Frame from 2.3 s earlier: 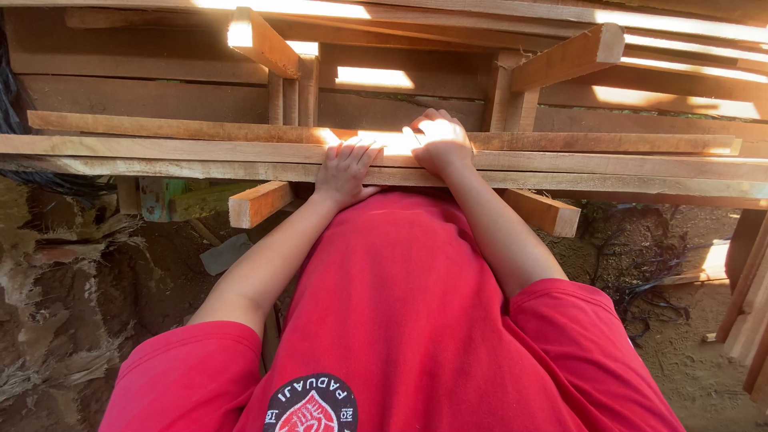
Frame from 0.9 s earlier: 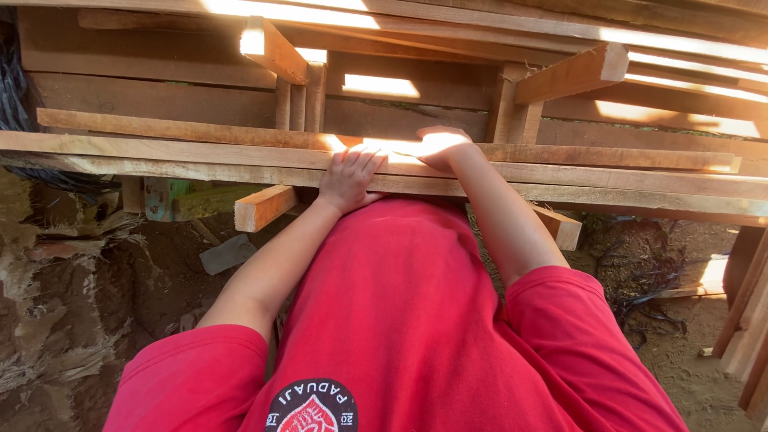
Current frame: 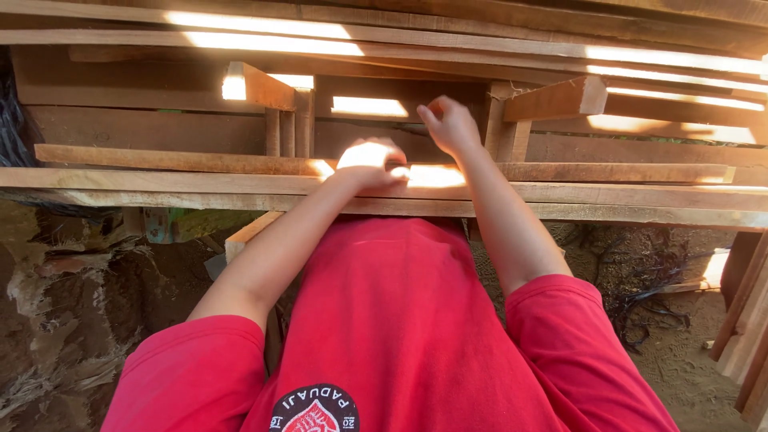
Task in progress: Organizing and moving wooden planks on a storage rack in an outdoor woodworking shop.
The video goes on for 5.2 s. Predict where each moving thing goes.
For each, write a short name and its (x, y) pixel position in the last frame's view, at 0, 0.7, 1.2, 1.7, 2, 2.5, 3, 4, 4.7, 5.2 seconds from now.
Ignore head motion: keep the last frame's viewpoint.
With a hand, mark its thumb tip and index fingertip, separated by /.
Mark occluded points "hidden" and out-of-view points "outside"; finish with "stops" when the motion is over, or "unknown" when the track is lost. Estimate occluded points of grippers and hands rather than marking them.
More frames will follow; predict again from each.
long pinkish wooden plank: (384, 188) (390, 182) (390, 181) (387, 180) (383, 179) (387, 179) (392, 174) (392, 178) (396, 185) (393, 174)
left hand: (410, 174)/(407, 167) (400, 192)/(392, 173) (395, 189)/(387, 170) (400, 197)/(395, 187) (401, 211)/(400, 182) (401, 210)/(403, 188) (401, 193)/(403, 171) (397, 184)/(385, 169) (391, 199)/(387, 186) (391, 187)/(396, 168)
right hand: (420, 112)/(428, 114) (403, 149)/(410, 150) (402, 163)/(410, 158) (400, 161)/(407, 158) (402, 162)/(407, 159) (404, 146)/(414, 147) (413, 150)/(423, 157) (415, 166)/(427, 177) (401, 195)/(427, 187) (399, 185)/(417, 170)

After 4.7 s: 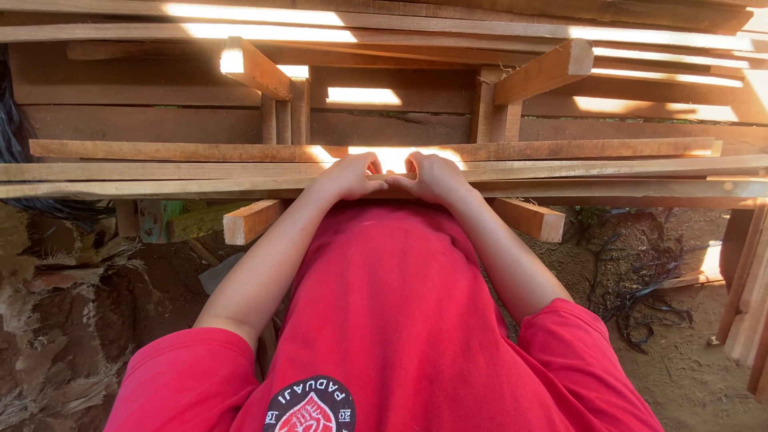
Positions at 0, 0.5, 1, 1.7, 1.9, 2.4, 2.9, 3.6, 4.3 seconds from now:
left hand: (380, 189)/(375, 176) (380, 178)/(384, 159) (383, 183)/(380, 162) (386, 202)/(383, 161) (385, 201)/(383, 160) (384, 200)/(382, 159) (387, 201)/(384, 161) (396, 200)/(387, 152) (382, 197)/(382, 140)
right hand: (389, 182)/(415, 175) (387, 173)/(404, 159) (391, 178)/(404, 166) (404, 161)/(402, 138) (380, 140)/(396, 149) (382, 144)/(398, 152) (401, 160)/(406, 154) (398, 159)/(404, 149) (394, 152)/(406, 142)

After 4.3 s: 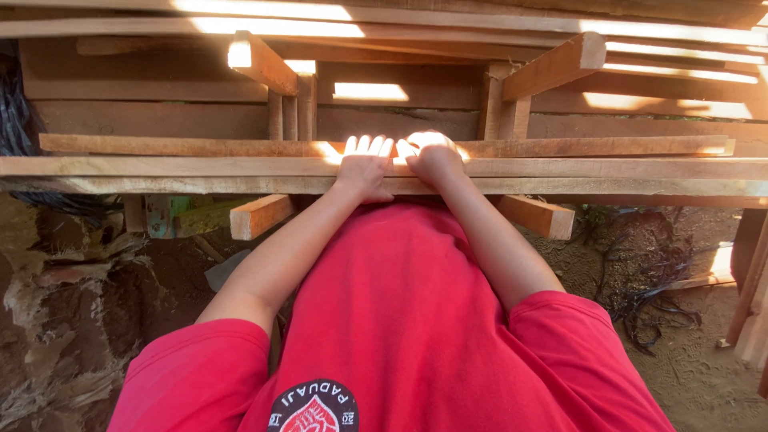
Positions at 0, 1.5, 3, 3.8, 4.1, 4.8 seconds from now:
long pale wooden plank: (384, 32) outside (412, 79) (413, 116) (405, 120) (404, 130)
left hand: (388, 198)/(388, 141) (331, 14)/outside (389, 81)/(338, 96) (385, 130)/(381, 111) (382, 132)/(374, 113) (383, 130)/(376, 123)
right hand: (400, 153)/(412, 143) (450, 15)/outside (466, 90)/(503, 95) (444, 130)/(454, 111) (443, 133)/(448, 117) (418, 129)/(424, 126)

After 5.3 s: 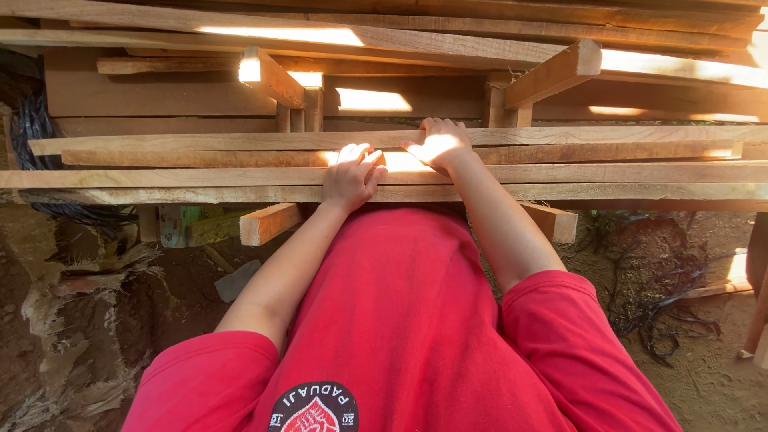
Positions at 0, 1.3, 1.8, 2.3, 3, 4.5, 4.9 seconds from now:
long pale wooden plank: (396, 140) (383, 140) (385, 151) (392, 158) stops
left hand: (385, 168)/(379, 156) (384, 169)/(381, 166) (383, 166)/(366, 139) (386, 174)/(363, 154) (387, 181)/(369, 151) (388, 183)/(369, 152) (393, 201)/(382, 144)
right hand: (407, 146)/(423, 133) (400, 156)/(412, 133) (408, 164)/(415, 144) (403, 171)/(421, 151) stops

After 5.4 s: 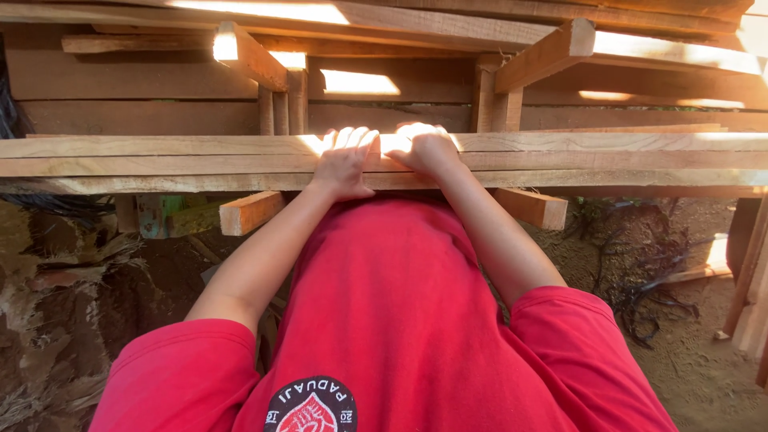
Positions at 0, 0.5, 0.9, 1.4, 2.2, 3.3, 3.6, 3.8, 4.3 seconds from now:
long rough-edged wooden plank: (384, 181) (374, 184) (376, 184) (376, 180) (366, 184) stops
long pinkish wooden plank: (384, 163) (373, 167) (375, 165) (375, 161) (365, 166) stops
long pale wooden plank: (384, 144) (372, 147) (375, 146) (375, 142) (364, 147) stops
right hand: (391, 153)/(403, 134) (374, 168)/(403, 142) (374, 167)/(400, 140) (379, 163)/(405, 136) (363, 119)/(395, 133) (364, 113)/(398, 135) (366, 115)/(398, 144) (375, 114)/(400, 138) (388, 117)/(404, 138)

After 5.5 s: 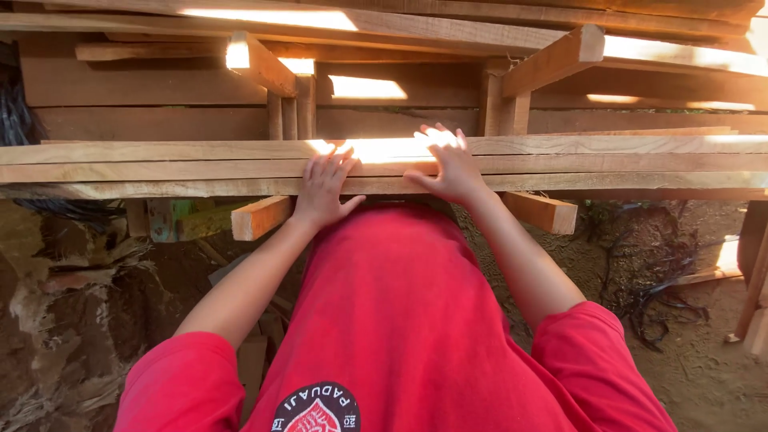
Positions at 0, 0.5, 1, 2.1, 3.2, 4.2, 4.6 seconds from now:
long rough-edged wooden plank: (384, 186) (380, 189) (384, 198) (406, 157) (431, 156) (515, 141) (529, 145)
long pinkish wooden plank: (384, 168) (379, 171) (383, 182) (406, 137) (434, 136) (521, 119) (536, 124)
long pale wooden plank: (384, 149) (379, 152) (383, 163) (407, 117) (437, 114) (527, 98) (544, 103)
left hand: (363, 199)/(356, 158) (341, 195)/(333, 207) (351, 180)/(341, 194) (359, 138)/(332, 154) (419, 169)/(403, 98) (511, 156)/(515, 99) (513, 160)/(516, 103)
right hand: (406, 179)/(417, 136) (456, 184)/(452, 201) (463, 173)/(457, 184) (478, 126)/(467, 150) (430, 148)/(445, 102) (635, 154)/(682, 105) (639, 157)/(688, 112)

